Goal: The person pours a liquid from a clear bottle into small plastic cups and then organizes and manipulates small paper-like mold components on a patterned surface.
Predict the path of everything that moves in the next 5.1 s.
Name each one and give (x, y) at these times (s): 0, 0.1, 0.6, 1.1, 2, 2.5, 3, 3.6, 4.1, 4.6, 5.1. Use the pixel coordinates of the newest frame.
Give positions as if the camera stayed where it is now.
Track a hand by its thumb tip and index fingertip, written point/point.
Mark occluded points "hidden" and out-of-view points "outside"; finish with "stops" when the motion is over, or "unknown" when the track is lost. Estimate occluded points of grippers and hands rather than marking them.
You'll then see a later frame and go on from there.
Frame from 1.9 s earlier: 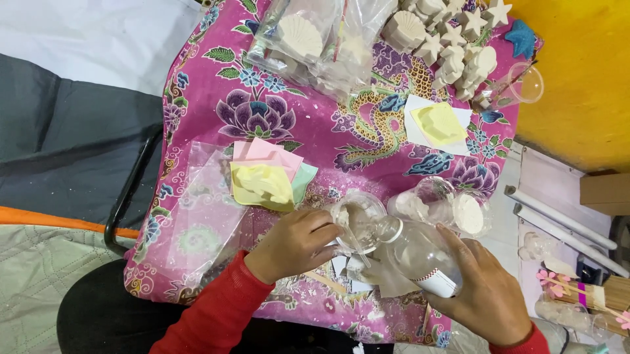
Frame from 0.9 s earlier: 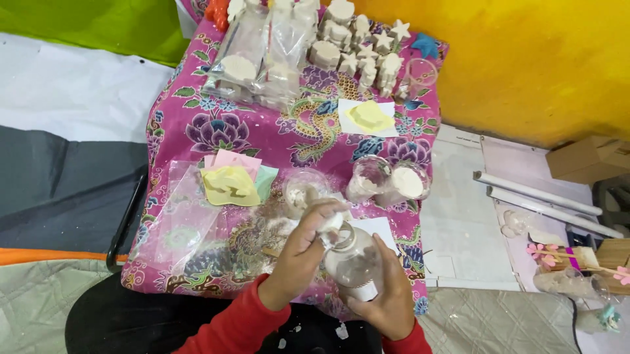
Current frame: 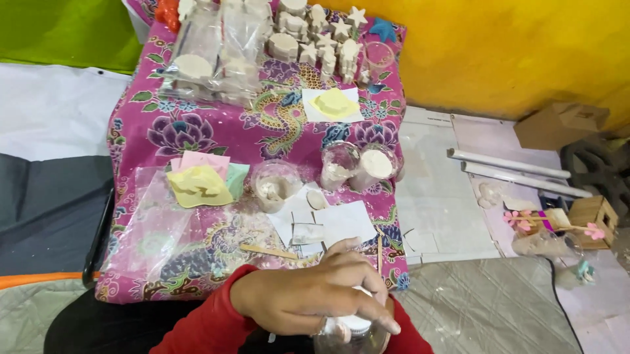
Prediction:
clear plastic water bottle: (351, 338) (351, 336) (418, 217) (408, 189) stops
white bottle cap: (354, 319) (357, 315) (466, 184) (446, 167) stops
clear plastic mixing cup with plaster: (275, 185) (275, 185) (275, 185) (275, 185) (261, 187) (247, 200) (240, 200) (249, 204) (252, 212) stops
small clear plastic stirring spoon: hidden hidden hidden hidden (277, 217) (281, 229) (276, 214) (281, 217) (288, 222) (288, 223) (292, 226)
left hand: (328, 312)/(383, 329) (308, 307)/(381, 320) (309, 236)/(298, 182) (280, 208)/(223, 160) (290, 213)/(231, 172) (289, 223)/(269, 188) (293, 228)/(258, 185) (296, 229)/(272, 199) (300, 242)/(273, 208) stops
right hand: outside/(378, 309) outside/(396, 308) (405, 229)/(466, 190) (384, 189)/(445, 182) (400, 207)/(450, 202) (278, 235)/(271, 231) (273, 216)/(271, 211) (281, 224)/(275, 215) (292, 227)/(282, 217) (288, 226)/(281, 215) (289, 227)/(292, 228)

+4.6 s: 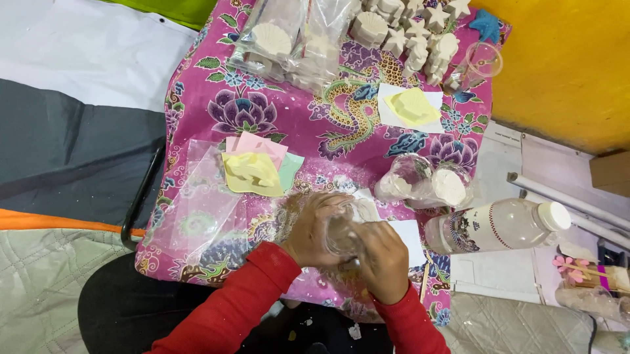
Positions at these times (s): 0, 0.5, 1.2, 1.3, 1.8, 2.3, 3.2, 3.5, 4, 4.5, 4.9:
left hand: (360, 250)/(345, 211) (360, 249)/(344, 210) (358, 243)/(340, 201) (359, 245)/(340, 198) (361, 246)/(343, 200) (360, 251)/(350, 200) (363, 249)/(344, 205) (359, 246)/(346, 201) (359, 251)/(347, 204) (362, 250)/(353, 202) (347, 246)/(344, 200)
right hand: (354, 235)/(350, 222) (355, 237)/(357, 238) (361, 234)/(359, 234) (361, 235)/(357, 226) (361, 236)/(351, 232) (371, 241)/(358, 231) (355, 238)/(352, 232) (361, 231)/(357, 225) (359, 236)/(357, 230) (369, 234)/(364, 224) (356, 247)/(349, 241)

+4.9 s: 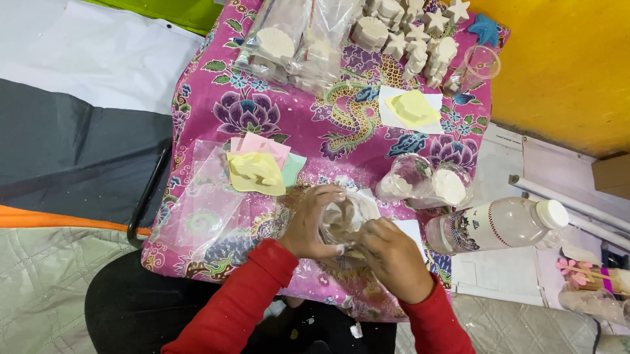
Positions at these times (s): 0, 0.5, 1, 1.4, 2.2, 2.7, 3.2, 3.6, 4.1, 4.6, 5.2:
clear plastic mixing cup with plaster: (341, 218) (339, 212) (340, 213) (341, 227) (343, 220) (343, 213) (342, 217) (342, 215) (346, 198) stops
small clear plastic stirring spoon: (346, 230) (348, 234) (347, 210) (350, 225) (360, 231) (358, 225) (356, 223) (350, 212) (348, 203) (345, 205) (349, 201)
left hand: (346, 244)/(343, 198) (332, 236)/(344, 187) (332, 240)/(345, 189) (342, 248)/(348, 202) (355, 240)/(339, 210) (352, 234)/(336, 202) (358, 234)/(339, 206) (359, 230)/(342, 204) (345, 223)/(345, 181) (346, 214)/(340, 166) (351, 221)/(342, 172)
right hand: (355, 244)/(348, 238) (370, 235)/(356, 227) (363, 229)/(352, 220) (359, 231)/(356, 224) (376, 235)/(370, 225) (376, 227)/(369, 219) (371, 223)/(361, 220) (361, 225)/(354, 210) (349, 210)/(356, 217) (354, 203)/(349, 202) (354, 201)/(353, 202)

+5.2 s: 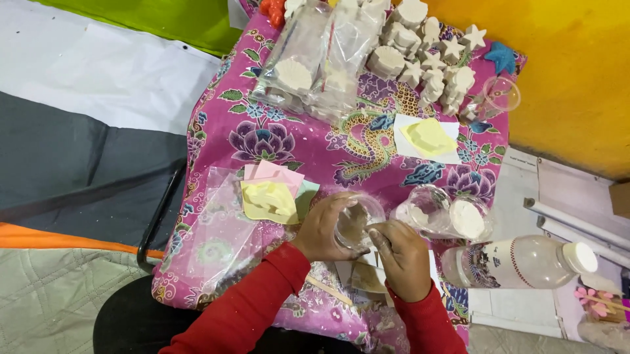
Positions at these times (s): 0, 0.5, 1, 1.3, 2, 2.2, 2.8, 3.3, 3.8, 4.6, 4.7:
clear plastic mixing cup with plaster: (357, 222) (360, 229) (360, 229) (359, 229) (350, 199) (355, 196) stops
small clear plastic stirring spoon: (364, 230) (365, 236) (366, 233) (366, 234) (372, 213) (385, 204) stops
yellow silicone mold stacked on a pink one: (269, 199) (269, 199) (269, 199) (269, 199) (269, 199) (269, 199) (253, 182) (267, 168) (277, 158) (254, 142) (253, 142)
mint green silicone mold: (306, 196) (306, 196) (306, 196) (306, 196) (306, 196) (306, 196) (306, 196) (306, 196) (306, 196) (287, 185) (287, 183)
left hand: (366, 250)/(357, 200) (371, 254)/(362, 209) (369, 254)/(360, 212) (369, 254)/(361, 210) (346, 225)/(336, 173) (295, 225)/(302, 182) (279, 209)/(295, 191) (281, 200)/(287, 189) (272, 175)/(278, 169) (250, 160)/(257, 155) (249, 161)/(257, 155)
right hand: (370, 233)/(369, 232) (372, 235)/(370, 228) (373, 236)/(371, 231) (369, 243)/(365, 239) (362, 219)/(362, 228) (366, 208)/(370, 223) (373, 232)/(365, 226) (303, 226)/(298, 214) (296, 223)/(296, 212) (275, 205)/(279, 184) (274, 204)/(282, 186)

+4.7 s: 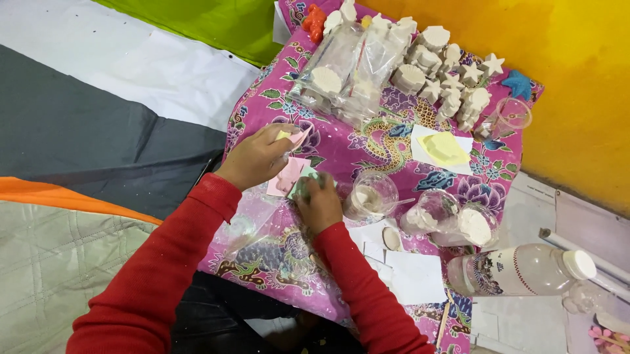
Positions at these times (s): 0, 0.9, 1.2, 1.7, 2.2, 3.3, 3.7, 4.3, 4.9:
clear plastic mixing cup with plaster: (371, 197) (371, 197) (371, 197) (371, 197) (371, 197) (371, 197) (371, 197) (367, 198) (366, 209)
small clear plastic stirring spoon: (398, 204) (398, 204) (398, 204) (398, 204) (398, 204) (398, 204) (398, 204) (370, 197) (368, 205)
yellow silicone mold stacked on a pink one: (288, 136) (284, 129) (284, 127) (315, 184) (310, 184) (292, 196) stops
square pink silicone mold: (285, 177) (285, 171) (277, 199) (330, 238) (334, 237) (346, 238) stops
mint green silicone mold: (311, 178) (326, 197) (326, 197) (326, 197) (326, 197) (326, 197) hidden hidden hidden
left hand: (283, 151)/(290, 146) (282, 144)/(290, 138) (282, 141)/(290, 138) (304, 198)/(312, 190) (302, 211)/(322, 196) (329, 233)/(332, 216) (353, 220)/(348, 164) (380, 219)/(351, 160) (362, 201)/(360, 194)
right hand: (298, 197)/(306, 182) (278, 184)/(279, 160) (267, 212)/(274, 185) (323, 258)/(339, 217) (353, 240)/(339, 228) (361, 247)/(371, 225) (395, 222)/(415, 220) (374, 206)/(374, 196) (369, 212)/(370, 205)

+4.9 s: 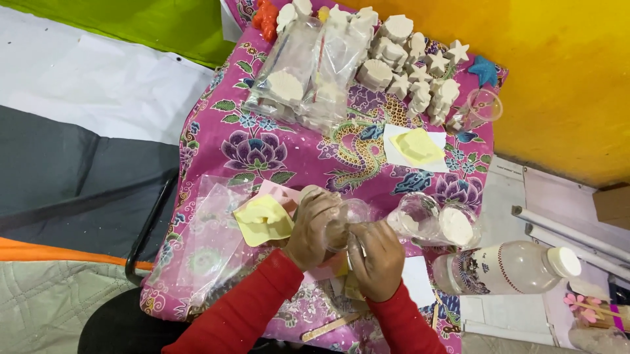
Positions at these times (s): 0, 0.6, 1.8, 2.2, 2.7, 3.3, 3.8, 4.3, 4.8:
small clear plastic stirring spoon: (346, 226) (334, 228) (338, 232) stops
left hand: (340, 217)/(336, 212) (344, 224)/(323, 205) (347, 226)/(321, 207) (350, 227)/(325, 211) (349, 231)/(329, 211) (342, 221)/(329, 210) (335, 223)/(331, 208) (342, 224)/(328, 206) (342, 224)/(330, 208)
right hand: (348, 235)/(348, 226) (340, 242)/(335, 235) (342, 237)/(341, 230) (343, 237)/(341, 228) (358, 237)/(353, 228) (350, 239)/(344, 229) (345, 233)/(335, 232) (356, 230)/(345, 227) (355, 233)/(344, 229)

